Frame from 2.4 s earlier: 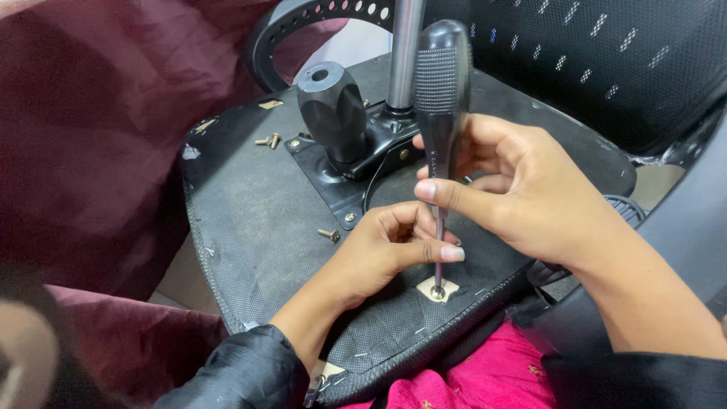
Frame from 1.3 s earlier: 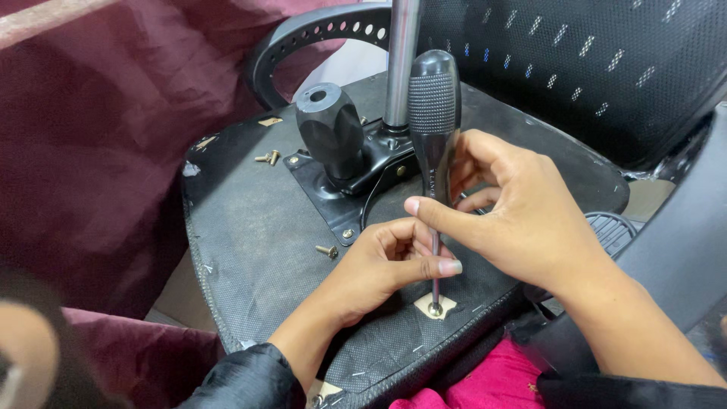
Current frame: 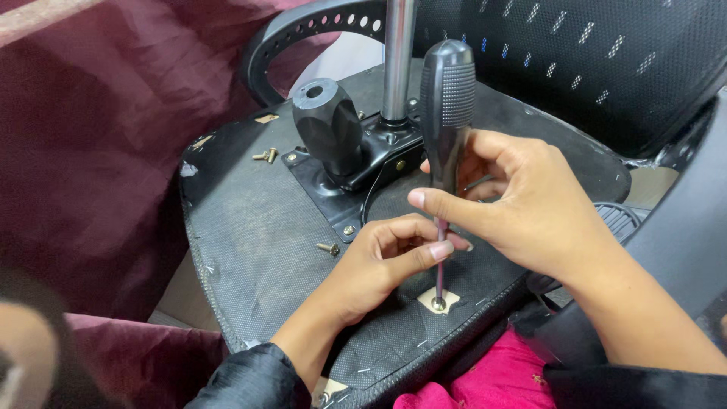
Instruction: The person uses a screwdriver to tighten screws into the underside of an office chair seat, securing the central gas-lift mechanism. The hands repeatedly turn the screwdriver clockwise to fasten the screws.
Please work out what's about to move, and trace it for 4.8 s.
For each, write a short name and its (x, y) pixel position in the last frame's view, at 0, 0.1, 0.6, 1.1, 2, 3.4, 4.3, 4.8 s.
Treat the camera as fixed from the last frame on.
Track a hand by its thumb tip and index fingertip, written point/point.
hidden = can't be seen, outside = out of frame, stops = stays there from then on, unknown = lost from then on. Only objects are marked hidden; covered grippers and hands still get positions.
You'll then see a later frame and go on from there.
left hand: (441, 250)/(451, 250) (446, 250)/(449, 252) (448, 259)/(434, 252) (448, 260)/(428, 252) (452, 259)/(445, 253) (443, 261)/(450, 245) (447, 251)/(458, 254) (454, 259)/(465, 253)
right hand: (424, 198)/(429, 172) (425, 203)/(431, 184) (429, 202)/(420, 174) (407, 151)/(396, 141) (418, 140)/(425, 158) (386, 106)/(394, 119) (391, 128)/(402, 127) (418, 110)/(440, 131)

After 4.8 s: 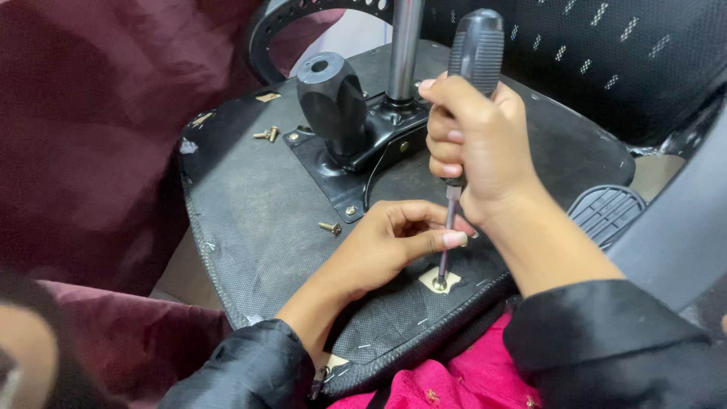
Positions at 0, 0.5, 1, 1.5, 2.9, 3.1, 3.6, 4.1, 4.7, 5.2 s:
black-handled screwdriver: (461, 145) (443, 145) (440, 147) (451, 143) (456, 144) (453, 142) (453, 145) (455, 144) (446, 145) (443, 148)
left hand: (457, 238)/(468, 233) (453, 238)/(447, 235) (456, 244)/(454, 221) (456, 237)/(476, 231) (457, 238)/(446, 251) (456, 237)/(441, 245) (462, 240)/(442, 244) (457, 239)/(462, 242) (454, 244)/(444, 245) (458, 249)/(448, 245)
right hand: (428, 82)/(449, 105) (418, 161)/(420, 157) (440, 183)/(424, 157) (441, 175)/(435, 150) (435, 185)/(435, 162) (438, 180)/(432, 152) (434, 186)/(433, 154) (438, 178)/(440, 149) (430, 192)/(427, 159) (427, 188)/(424, 162)

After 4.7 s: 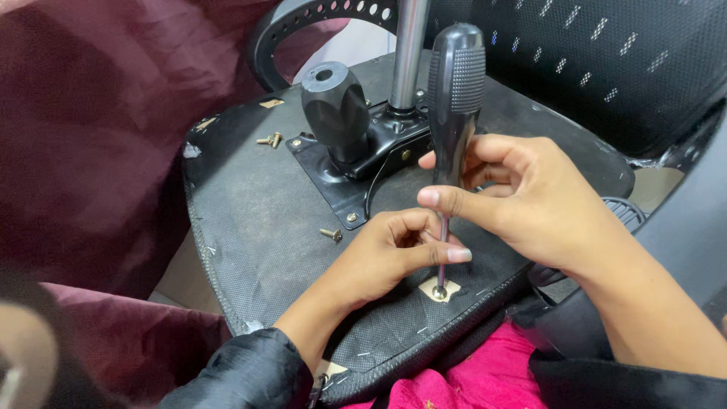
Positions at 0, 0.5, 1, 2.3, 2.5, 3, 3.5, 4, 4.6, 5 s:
black-handled screwdriver: (449, 156) (446, 158) (452, 156) (463, 159) (461, 159) (459, 156) (466, 155) (459, 157) (453, 164) (460, 164)
left hand: (456, 254)/(446, 254) (459, 258)/(450, 254) (456, 242)/(459, 246) (455, 246)/(467, 245) (454, 245)/(466, 243) (453, 249)/(448, 249) (458, 258)/(448, 253) (459, 258)/(439, 252) (461, 267)/(450, 255) (460, 258)/(465, 239)
right hand: (434, 201)/(430, 169) (430, 198)/(427, 172) (446, 190)/(439, 161) (457, 186)/(445, 162) (446, 182)/(442, 164) (446, 187)/(441, 159) (441, 188)/(441, 172) (443, 191)/(444, 174) (437, 199)/(433, 171) (440, 188)/(441, 164)

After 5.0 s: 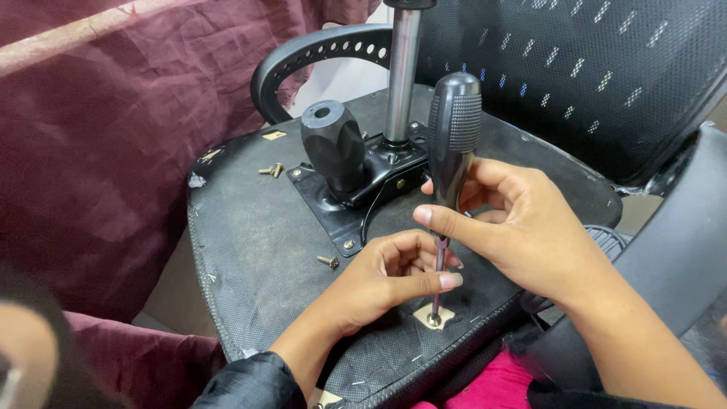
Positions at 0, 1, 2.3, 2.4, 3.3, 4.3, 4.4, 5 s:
black-handled screwdriver: (446, 193) (443, 202) (480, 199) (481, 196) (468, 186) (462, 196) (465, 196) (449, 197)
left hand: (450, 284)/(455, 265) (446, 294)/(436, 278) (457, 295)/(451, 289) (452, 299)/(450, 292) (446, 310)/(446, 298) (446, 311)/(456, 299) (448, 312)/(458, 297) (448, 320)/(439, 305)
right hand: (427, 216)/(429, 194) (429, 231)/(435, 216) (441, 151)/(459, 169) (439, 152)/(460, 174) (449, 139)/(443, 158) (417, 142)/(438, 162) (425, 135)/(448, 158) (397, 154)/(433, 153)

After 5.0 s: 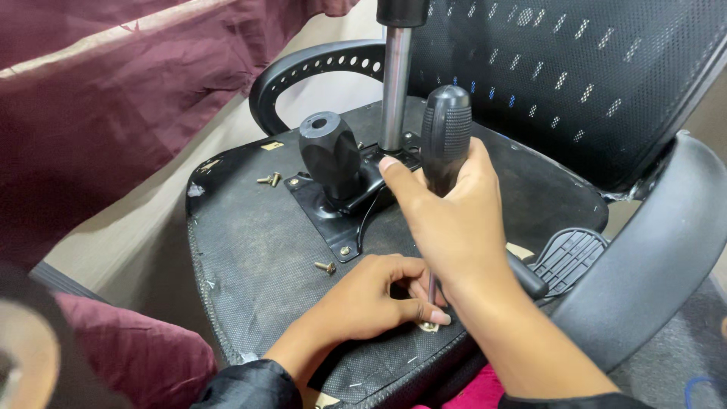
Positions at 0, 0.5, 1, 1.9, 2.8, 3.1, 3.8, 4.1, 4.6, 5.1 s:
black-handled screwdriver: (440, 201) (442, 205) (443, 202) (455, 200) (447, 202) (448, 203) (446, 205) (443, 203) (431, 201) (436, 215)
small brass screw: (429, 326) (428, 324) (427, 312) (426, 311) (432, 311) (432, 312) (432, 313) (431, 312) (432, 315) (430, 309)
right hand: (390, 161)/(423, 160) (392, 167)/(416, 183) (398, 167)/(423, 166) (414, 155)/(447, 157) (398, 162)/(419, 181) (399, 164)/(420, 183) (395, 182)/(423, 189) (398, 197)/(422, 193) (399, 179)/(428, 168) (382, 193)/(408, 212)

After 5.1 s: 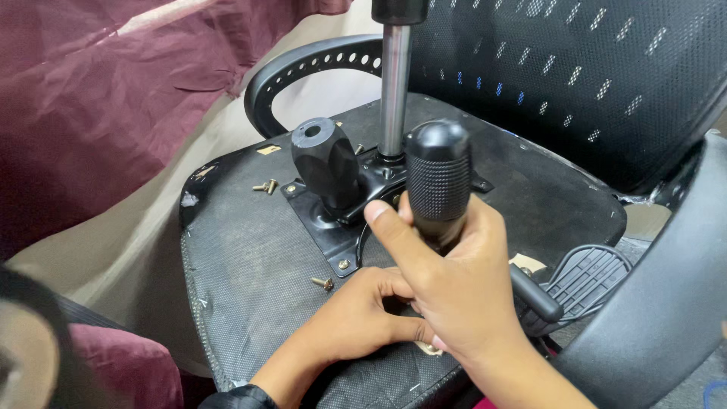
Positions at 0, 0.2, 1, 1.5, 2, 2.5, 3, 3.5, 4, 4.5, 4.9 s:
black-handled screwdriver: (438, 233) (426, 237) (457, 218) (462, 216) (444, 215) (450, 217) (450, 215) (448, 218) (450, 215) (437, 221) (460, 219)
left hand: (433, 341)/(443, 321) (441, 343)/(445, 330) (440, 316)/(437, 312) (439, 323)/(451, 306) (440, 317)/(441, 314) (444, 327)/(444, 318) (438, 314)/(447, 310) (442, 326)/(434, 317) (439, 316)/(437, 313) (442, 327)/(424, 319) (439, 330)/(452, 307)
right hand: (377, 214)/(407, 235) (373, 225)/(398, 244) (440, 267)/(431, 235) (443, 254)/(439, 233) (449, 254)/(431, 219) (442, 261)/(428, 209) (443, 262)/(430, 210) (445, 266)/(432, 217) (441, 263)/(431, 213) (444, 270)/(423, 231) (447, 263)/(441, 229)

